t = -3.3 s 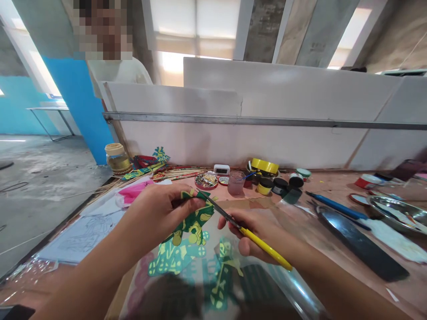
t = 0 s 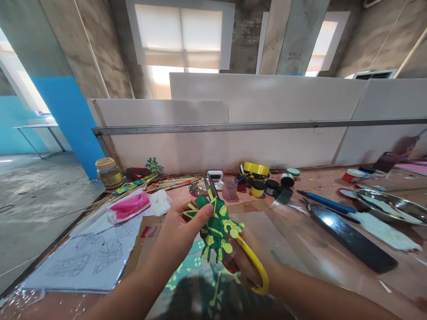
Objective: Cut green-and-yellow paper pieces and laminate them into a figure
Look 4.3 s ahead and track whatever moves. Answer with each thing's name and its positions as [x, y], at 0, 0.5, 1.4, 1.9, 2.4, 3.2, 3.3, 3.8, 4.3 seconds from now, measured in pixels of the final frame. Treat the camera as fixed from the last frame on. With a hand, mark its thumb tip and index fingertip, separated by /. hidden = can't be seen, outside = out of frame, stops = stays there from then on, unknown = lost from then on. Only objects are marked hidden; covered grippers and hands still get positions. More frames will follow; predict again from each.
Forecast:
scissors with yellow and red handles: [236, 236] [231, 229] [246, 229] [249, 220] [230, 207] [263, 262] [264, 265] [271, 264] [268, 260]
green-and-yellow paper cutout: [215, 225] [192, 209] [166, 194] [179, 202] [175, 201] [206, 223] [199, 216] [199, 221] [212, 237]
left hand: [216, 203]/[215, 213] [194, 197]/[188, 209] [166, 186]/[156, 199] [178, 192]/[176, 201] [178, 193]/[173, 201] [208, 212]/[197, 226] [201, 206]/[189, 220] [200, 211]/[183, 227] [216, 225]/[202, 241]
right hand: [218, 230]/[213, 235] [215, 225]/[212, 231] [238, 230]/[225, 241] [249, 224]/[225, 232] [223, 217]/[215, 219] [264, 263]/[236, 270] [269, 266]/[238, 275] [274, 261]/[242, 273] [265, 264]/[239, 265]

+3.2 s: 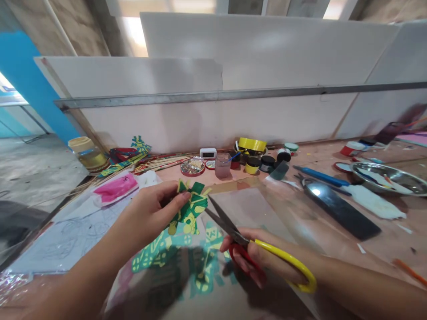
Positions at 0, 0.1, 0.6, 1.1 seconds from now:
green-and-yellow paper cutout: [188, 207] [180, 200] [178, 206] [194, 223]
left hand: [190, 196]/[178, 211] [181, 190]/[169, 205] [179, 196]/[160, 214] [199, 210]/[184, 226]
right hand: [250, 247]/[222, 250] [254, 251]/[223, 255] [260, 247]/[227, 255] [251, 248]/[225, 245]

